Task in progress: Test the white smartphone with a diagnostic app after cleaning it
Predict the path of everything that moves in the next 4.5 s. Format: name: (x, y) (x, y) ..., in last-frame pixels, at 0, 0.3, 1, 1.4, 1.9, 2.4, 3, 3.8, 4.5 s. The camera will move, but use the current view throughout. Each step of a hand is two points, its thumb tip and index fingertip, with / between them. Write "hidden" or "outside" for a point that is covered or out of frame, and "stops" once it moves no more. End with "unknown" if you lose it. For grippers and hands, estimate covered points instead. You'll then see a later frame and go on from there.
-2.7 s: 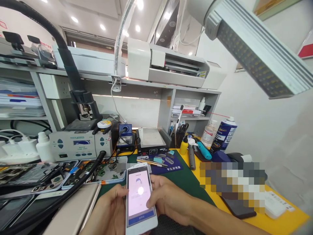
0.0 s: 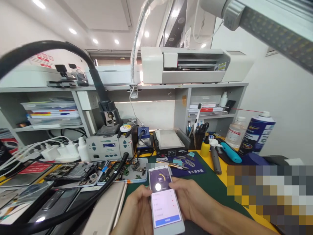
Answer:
right hand: (168, 186)/(157, 186) (169, 183)/(156, 187) (169, 183)/(157, 191) (169, 182)/(156, 192) (170, 186)/(157, 183) (174, 199)/(159, 184) (172, 205)/(158, 187) stops

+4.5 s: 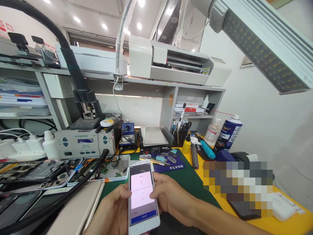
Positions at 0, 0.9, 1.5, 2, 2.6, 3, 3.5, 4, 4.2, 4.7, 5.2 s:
left hand: (136, 190)/(147, 180) (137, 192)/(150, 181) (137, 192)/(148, 181) (139, 194)/(147, 183) (139, 194)/(145, 184) (139, 194)/(147, 189) (138, 186)/(148, 182) (140, 187)/(149, 180) (139, 187)/(148, 182) stops
right hand: (152, 201)/(137, 184) (150, 202)/(137, 184) (149, 201)/(136, 183) (150, 200)/(137, 182) (148, 194)/(138, 185) (150, 193)/(137, 184) (148, 182)/(137, 183) (148, 184)/(138, 183) (148, 184)/(138, 183) (148, 190)/(138, 184) (150, 194)/(137, 183)

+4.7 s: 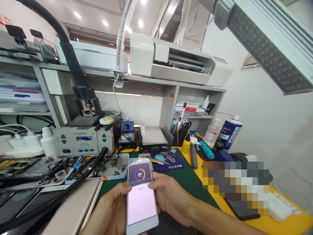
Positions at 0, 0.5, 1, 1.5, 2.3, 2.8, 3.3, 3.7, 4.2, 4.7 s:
left hand: (137, 184)/(148, 183) (136, 183)/(148, 182) (138, 186)/(149, 177) (131, 180)/(144, 169) (132, 182)/(141, 169) (131, 181)/(141, 169) (133, 181)/(145, 170) (132, 179)/(145, 170) (131, 177)/(147, 169) (134, 179)/(147, 170)
right hand: (147, 189)/(137, 182) (148, 193)/(136, 182) (144, 206)/(135, 181) (150, 173)/(143, 166) (147, 204)/(135, 194) (152, 194)/(139, 186) (153, 192)/(144, 191) (155, 187)/(144, 181) (155, 186)/(144, 175) (146, 193)/(136, 174)

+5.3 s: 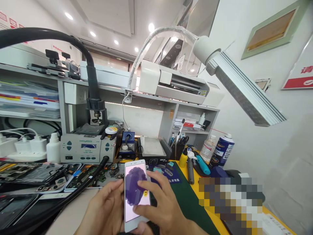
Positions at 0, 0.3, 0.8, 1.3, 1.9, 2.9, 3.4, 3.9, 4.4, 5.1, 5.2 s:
white smartphone: (136, 194) (140, 201) (136, 190) (136, 191) (143, 201) (135, 188) (142, 201) (142, 202) (137, 192) stops
left hand: (127, 179)/(141, 171) (133, 187)/(146, 178) (125, 177)/(140, 174) (126, 176)/(137, 170) (131, 181)/(150, 182) (124, 172)/(137, 169) (131, 180)/(144, 179) (132, 178)/(152, 186) (126, 174)/(142, 175) (126, 174)/(141, 173) (126, 173)/(140, 171)
right hand: (143, 221)/(137, 210) (141, 208)/(133, 185) (156, 195)/(147, 183) (142, 229)/(135, 211) (150, 193)/(143, 175) (138, 234)/(131, 216) (144, 204)/(133, 186) (157, 184)/(147, 170) (162, 182)/(154, 174) (143, 212)/(137, 192) (144, 214)/(137, 192)

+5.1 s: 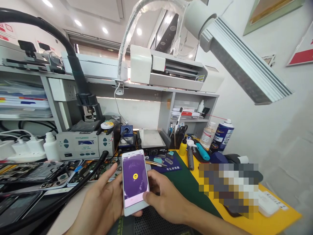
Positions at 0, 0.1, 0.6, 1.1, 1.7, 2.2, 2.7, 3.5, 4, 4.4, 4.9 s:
white smartphone: (135, 181) (135, 182) (138, 191) (138, 192) (139, 192) stops
left hand: (122, 166)/(140, 164) (123, 166)/(139, 163) (126, 169)/(147, 172) (129, 169)/(151, 173) (130, 173)/(149, 174) (133, 174)/(148, 173) (133, 176)/(149, 175) (134, 179)/(150, 178) (135, 181)/(149, 180) (134, 180)/(151, 183) (134, 182)/(150, 184)
right hand: (143, 199)/(136, 182) (144, 201)/(136, 182) (151, 215)/(135, 177) (151, 221)/(135, 179) (150, 216)/(136, 179) (150, 215)/(137, 181) (149, 215)/(135, 180) (150, 212)/(136, 182) (150, 210)/(136, 184) (151, 208)/(137, 183) (150, 207)/(135, 186)

